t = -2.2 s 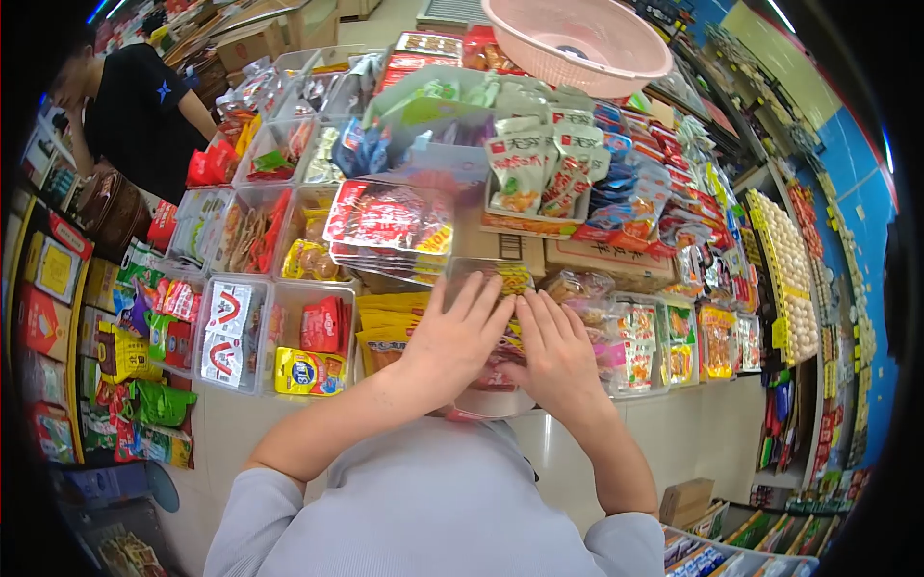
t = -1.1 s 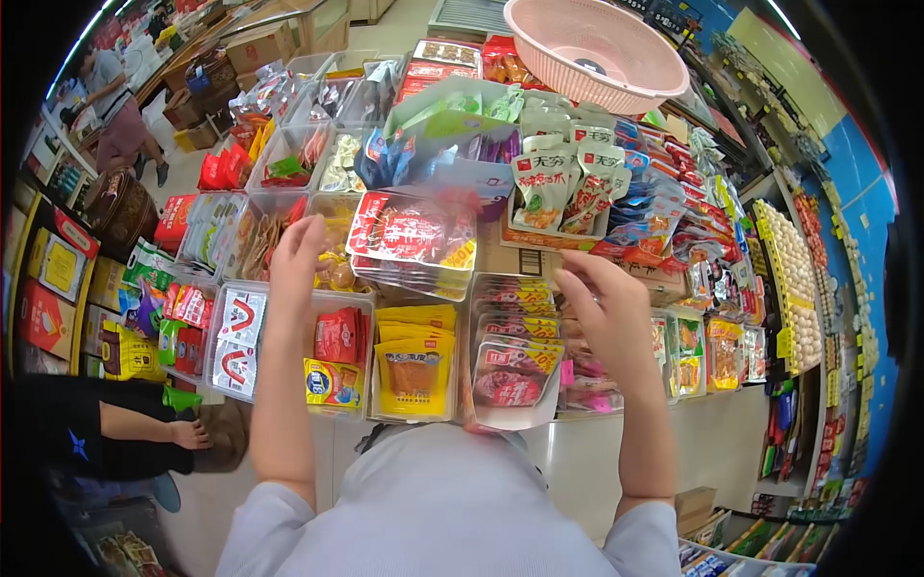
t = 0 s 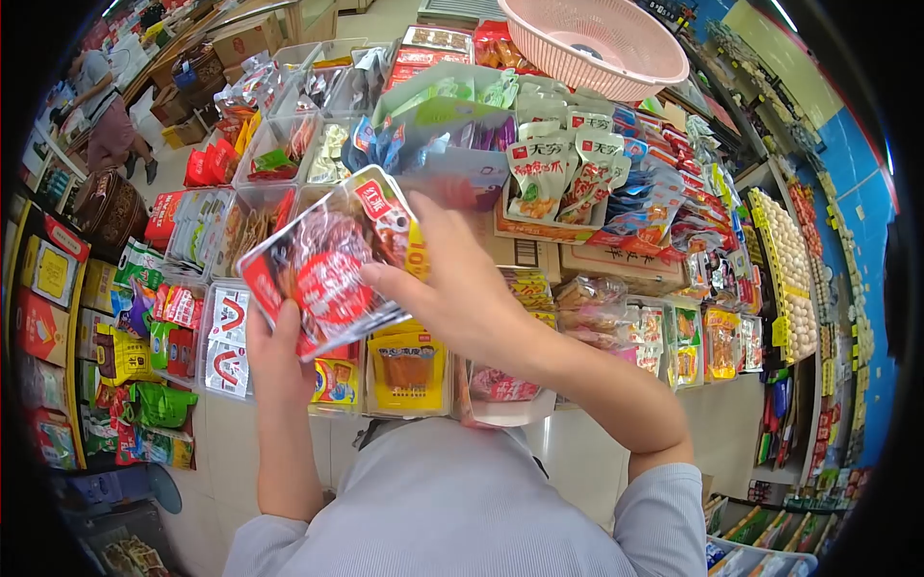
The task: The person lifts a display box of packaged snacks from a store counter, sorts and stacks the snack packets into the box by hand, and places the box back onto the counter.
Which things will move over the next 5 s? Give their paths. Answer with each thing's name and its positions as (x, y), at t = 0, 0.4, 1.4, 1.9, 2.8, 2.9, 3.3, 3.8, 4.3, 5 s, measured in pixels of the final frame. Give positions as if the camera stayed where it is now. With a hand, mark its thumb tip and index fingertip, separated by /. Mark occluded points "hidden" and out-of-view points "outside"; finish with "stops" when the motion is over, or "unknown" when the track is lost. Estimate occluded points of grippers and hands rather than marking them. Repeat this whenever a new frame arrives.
red and white snack display box: (505, 368) (505, 368) (537, 345) (526, 355) (551, 354) (550, 355) (543, 353) (528, 350) (526, 339) (522, 348)
stack of red snack packets: (335, 263) (515, 333) (552, 371) (534, 384) (527, 396) (527, 396) (527, 396) (527, 396) hidden hidden
single red snack packet: hidden hidden hidden hidden hidden hidden hidden hidden (617, 292) (642, 394)
left hand: (284, 297)/(279, 268) (463, 373)/(444, 312) (511, 413)/(507, 339) (505, 414)/(495, 345) (542, 449)/(536, 322) (542, 447)/(537, 330) (541, 429)/(525, 322) (492, 381)/(485, 337) (543, 431)/(553, 366) (520, 410)/(544, 348)
right hand: (372, 276)/(415, 204) (563, 345)/(567, 265) (579, 379)/(575, 304) (564, 394)/(542, 327) (541, 447)/(563, 338) (530, 455)/(547, 347) (537, 432)/(573, 318) (545, 354)/(542, 320) (684, 289)/(689, 277) (699, 364)/(714, 353)

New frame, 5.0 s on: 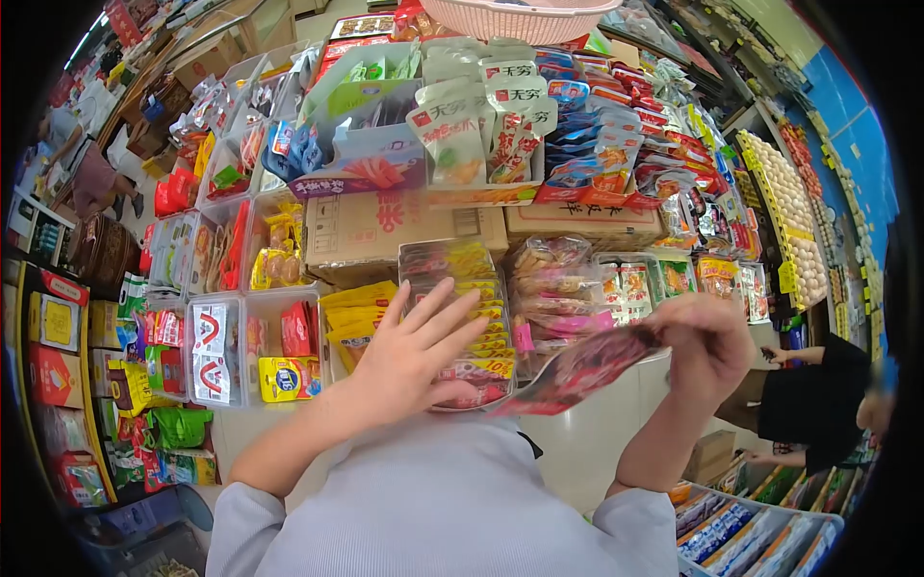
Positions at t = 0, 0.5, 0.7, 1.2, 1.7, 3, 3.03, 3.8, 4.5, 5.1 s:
red and white snack display box: (459, 325) (457, 325) (455, 324) (454, 324) (456, 324) (456, 325) (456, 325) (457, 325) (455, 326) (372, 321)
single red snack packet: (580, 371) (457, 385) (460, 384) (444, 395) (458, 399) hidden hidden hidden hidden hidden
left hand: (466, 391)/(480, 322) (425, 382)/(460, 331) (422, 380)/(461, 329) (412, 382)/(453, 328) (442, 393)/(465, 342) (423, 360)/(393, 275) (419, 354)/(390, 270) unknown
right hand: (658, 328)/(672, 313) (506, 398)/(484, 384) (521, 387)/(505, 367) (477, 401)/(466, 385) (474, 387)/(471, 367) (478, 345)/(504, 279) (484, 337)/(512, 272) (514, 241)/(485, 230) (537, 351)/(511, 314) (414, 478)/(440, 337)

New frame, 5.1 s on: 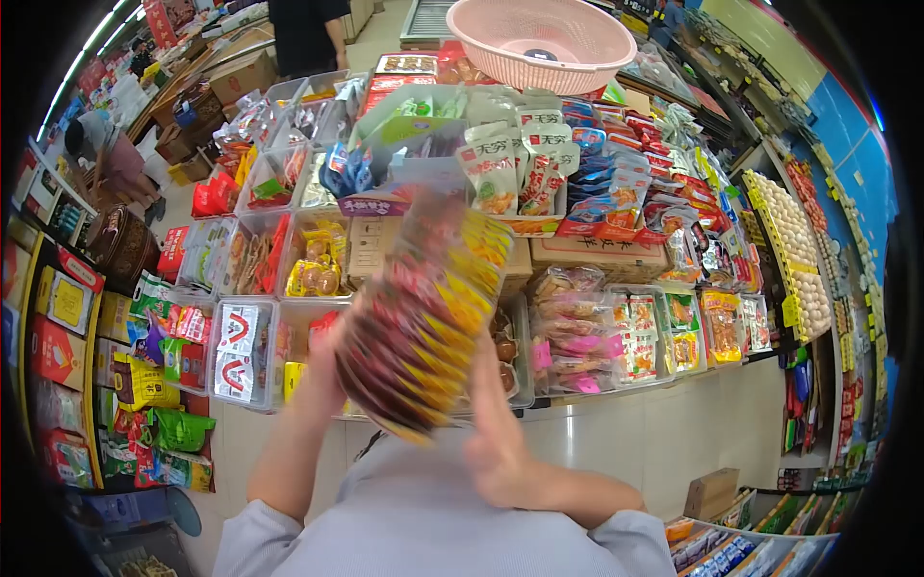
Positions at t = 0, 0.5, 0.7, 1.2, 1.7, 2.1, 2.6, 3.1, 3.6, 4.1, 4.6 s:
red and white snack display box: (426, 314) (387, 233) (386, 232) (403, 227) (401, 216) (403, 216) (408, 209) (402, 214) (393, 212) (413, 213) (400, 210)
left hand: (305, 312)/(378, 285) (262, 187)/(304, 202) (249, 230)/(284, 216) (349, 283)/(323, 242) (354, 263)/(343, 232) (346, 267)/(317, 225) (372, 234)/(352, 160) (377, 238)/(373, 160) (392, 230)/(400, 171) (372, 223)/(361, 145) (397, 229)/(364, 175)
right hand: (461, 445)/(482, 332) (350, 335)/(365, 275) (372, 315)/(375, 269) (434, 295)/(470, 247) (430, 290)/(467, 248) (434, 295)/(469, 249) (457, 295)/(490, 251) (412, 241)/(443, 172) (375, 254)/(397, 176) (337, 300)/(342, 237) (428, 266)/(443, 200)

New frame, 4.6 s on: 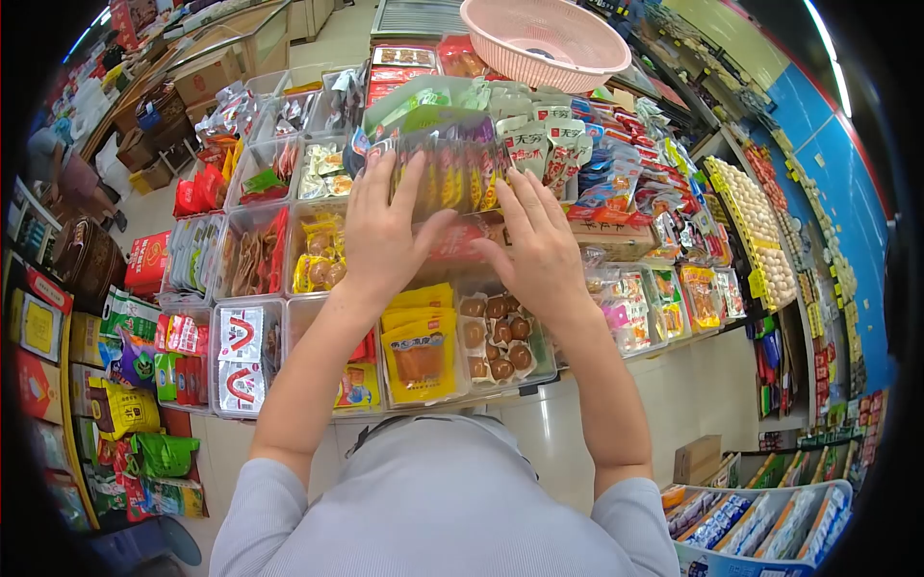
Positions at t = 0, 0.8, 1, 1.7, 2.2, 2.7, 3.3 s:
left hand: (445, 212)/(418, 157) (438, 190)/(437, 167) (446, 194)/(437, 166) (399, 206)/(329, 157) (519, 409)/(522, 395) (587, 400)/(593, 382) (573, 378)/(589, 347)
right hand: (480, 247)/(502, 183) (467, 250)/(488, 189) (466, 248)/(496, 189) (547, 386)/(568, 353) (577, 410)/(580, 397) (619, 409)/(624, 396) (614, 369)/(635, 341)

